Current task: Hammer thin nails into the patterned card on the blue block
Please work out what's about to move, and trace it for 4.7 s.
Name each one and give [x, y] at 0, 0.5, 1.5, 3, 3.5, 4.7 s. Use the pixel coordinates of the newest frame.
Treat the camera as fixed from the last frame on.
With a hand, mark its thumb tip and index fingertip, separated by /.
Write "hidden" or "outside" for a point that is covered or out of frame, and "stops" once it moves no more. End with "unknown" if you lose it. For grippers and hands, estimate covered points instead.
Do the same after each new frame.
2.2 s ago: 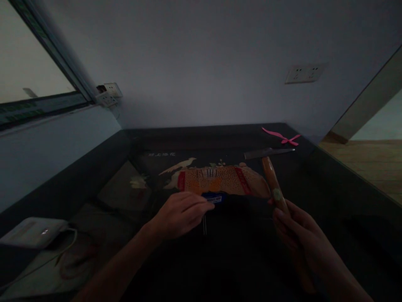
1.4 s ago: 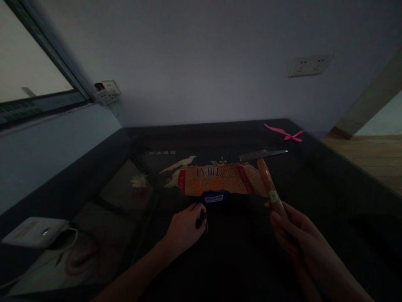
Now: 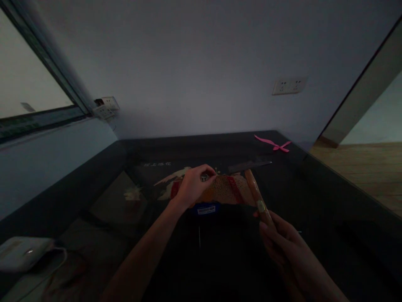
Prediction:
wooden-handled hammer: [258, 198] [256, 197] [244, 182] [262, 188] [263, 195] [263, 195]
left hand: [214, 176]/[215, 176] [213, 179]/[214, 179] [213, 180]/[214, 179] [214, 181]/[213, 180] [212, 183]/[212, 182] [199, 235]/[205, 235]
right hand: [257, 219]/[253, 216] [257, 220]/[252, 217] [260, 202]/[257, 204] [263, 209]/[261, 210] [264, 215]/[259, 212] [262, 215]/[258, 214]

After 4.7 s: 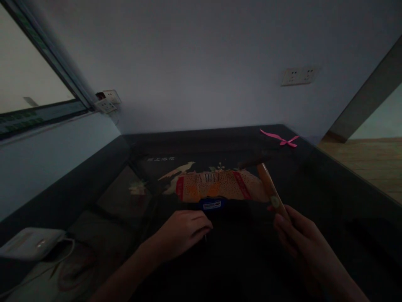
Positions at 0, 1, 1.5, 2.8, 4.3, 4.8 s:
thin metal nail: [206, 236] [207, 206] [207, 189] [223, 169] [221, 166] [225, 171]
left hand: [205, 230]/[211, 230] [213, 240]/[221, 239] [205, 192]/[207, 191] [221, 174]/[223, 171] [219, 165]/[222, 165] [223, 171]/[225, 171]

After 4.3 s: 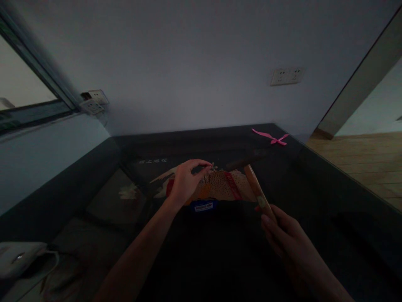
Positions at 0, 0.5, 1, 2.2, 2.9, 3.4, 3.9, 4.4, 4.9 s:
wooden-handled hammer: [258, 193] [257, 193] [258, 193] [248, 174] [250, 171] [247, 177] stops
thin metal nail: [212, 167] [216, 172] [216, 175] hidden hidden hidden hidden hidden hidden
left hand: [210, 167]/[212, 166] [214, 173]/[216, 172] [214, 175]/[216, 174] [213, 178]/[214, 170] [213, 179]/[213, 176] stops
right hand: [259, 213]/[255, 210] [257, 213]/[253, 213] [258, 213]/[254, 211] [264, 193]/[262, 198] [263, 191]/[263, 197] [262, 194]/[264, 202] [262, 196]/[262, 201] [265, 196]/[264, 202] [262, 196]/[260, 202]

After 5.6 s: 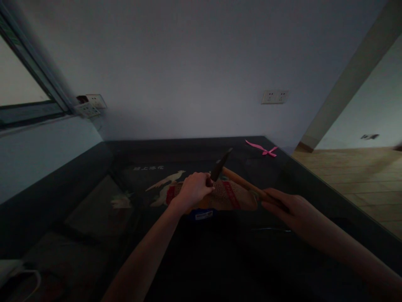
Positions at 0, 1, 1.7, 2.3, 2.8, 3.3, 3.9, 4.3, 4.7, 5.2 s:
wooden-handled hammer: [246, 185] [264, 191] [274, 193] [280, 197] [303, 215] [313, 247] [260, 222] [255, 214] [254, 213] [253, 211]
patterned card pinned to blue block: [209, 200] [209, 200] [209, 200] [208, 199] [213, 195] [234, 188] [256, 181] stops
left hand: [212, 188]/[212, 187] [211, 189]/[212, 182] [164, 200]/[157, 187] [191, 217]/[183, 198] [198, 211]/[196, 195] unknown
right hand: [261, 203]/[259, 207] [271, 213]/[266, 214] [272, 214]/[272, 211] [274, 211]/[273, 206] [311, 234]/[304, 226] [337, 266]/[326, 256] [272, 227]/[267, 221] [264, 219]/[259, 214] [263, 217]/[258, 212] [262, 215]/[257, 210]

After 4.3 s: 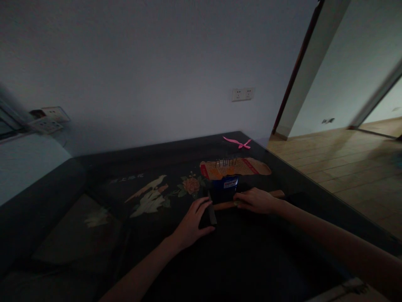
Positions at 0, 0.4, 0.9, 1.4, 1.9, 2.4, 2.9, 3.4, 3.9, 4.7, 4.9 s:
left hand: [213, 228]/[213, 202] [211, 224]/[215, 203] [211, 221]/[214, 202] [211, 219]/[214, 202] [211, 219]/[214, 202] [210, 217]/[212, 200] [201, 171]/[198, 167] [206, 174]/[202, 167] [206, 175]/[201, 168] [190, 213]/[189, 202] [192, 235]/[193, 218]
right hand: [239, 206]/[235, 202] [238, 205]/[235, 202] [237, 202]/[233, 200] [235, 201]/[231, 198] [235, 200]/[232, 196] [240, 194]/[238, 190] [256, 167]/[251, 172] [254, 168]/[250, 167] [255, 169]/[249, 171] [233, 199]/[229, 196] [232, 198]/[229, 195]

